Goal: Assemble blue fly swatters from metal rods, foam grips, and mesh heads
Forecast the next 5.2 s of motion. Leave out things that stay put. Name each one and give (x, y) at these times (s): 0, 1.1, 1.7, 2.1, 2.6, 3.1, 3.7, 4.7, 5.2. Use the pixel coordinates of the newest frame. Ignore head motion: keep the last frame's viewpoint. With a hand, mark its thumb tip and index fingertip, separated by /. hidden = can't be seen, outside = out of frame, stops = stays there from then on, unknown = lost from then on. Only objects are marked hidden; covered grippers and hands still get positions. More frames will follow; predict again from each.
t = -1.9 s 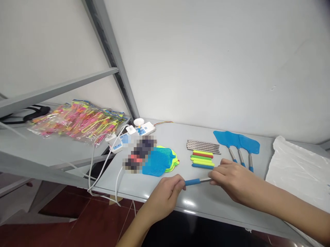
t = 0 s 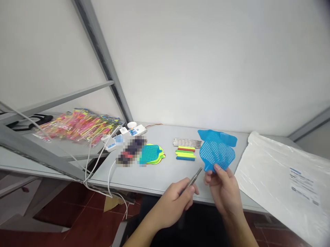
telescopic metal rod with blue grip: (192, 182) (211, 244) (208, 246) outside (205, 245) (202, 232) (202, 231) (206, 198) (201, 181)
blue mesh swatter head: (217, 154) outside outside outside (275, 237) (268, 239) (232, 196) (247, 160) (244, 145)
left hand: (194, 185)/(197, 197) outside outside outside outside (198, 245)/(193, 243) (201, 238)/outside (204, 200)/(198, 216) (196, 184)/(192, 200)
right hand: (215, 164)/(215, 166) outside outside (258, 246)/outside (246, 237)/outside (235, 240)/outside (223, 210)/(222, 225) (229, 169)/(222, 172) (207, 171)/(202, 177)

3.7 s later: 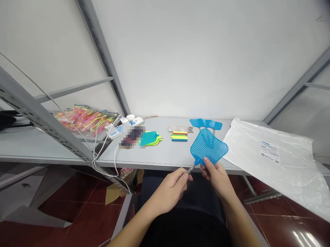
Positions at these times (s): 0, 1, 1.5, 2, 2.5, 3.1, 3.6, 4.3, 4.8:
telescopic metal rod with blue grip: (189, 171) (193, 156) (190, 147) (196, 134) (201, 130) (208, 129) (220, 122) (228, 123) (218, 126)
blue mesh swatter head: (208, 147) (220, 126) (219, 118) (236, 97) (239, 95) (278, 87) (277, 78) hidden hidden
left hand: (188, 173)/(191, 182) (191, 157)/(188, 168) (186, 149)/(183, 160) (182, 142)/(178, 153) (183, 140)/(179, 149) (171, 142)/(164, 150) (177, 140)/(175, 148) (174, 143)/(171, 152) (152, 143)/(153, 145)
right hand: (204, 159)/(204, 171) (209, 135)/(205, 139) (194, 139)/(190, 146) (219, 116)/(216, 120) (195, 133)/(192, 137) (233, 119)/(229, 122) (194, 131)/(191, 136) (217, 128)/(214, 130) (232, 123)/(226, 126)

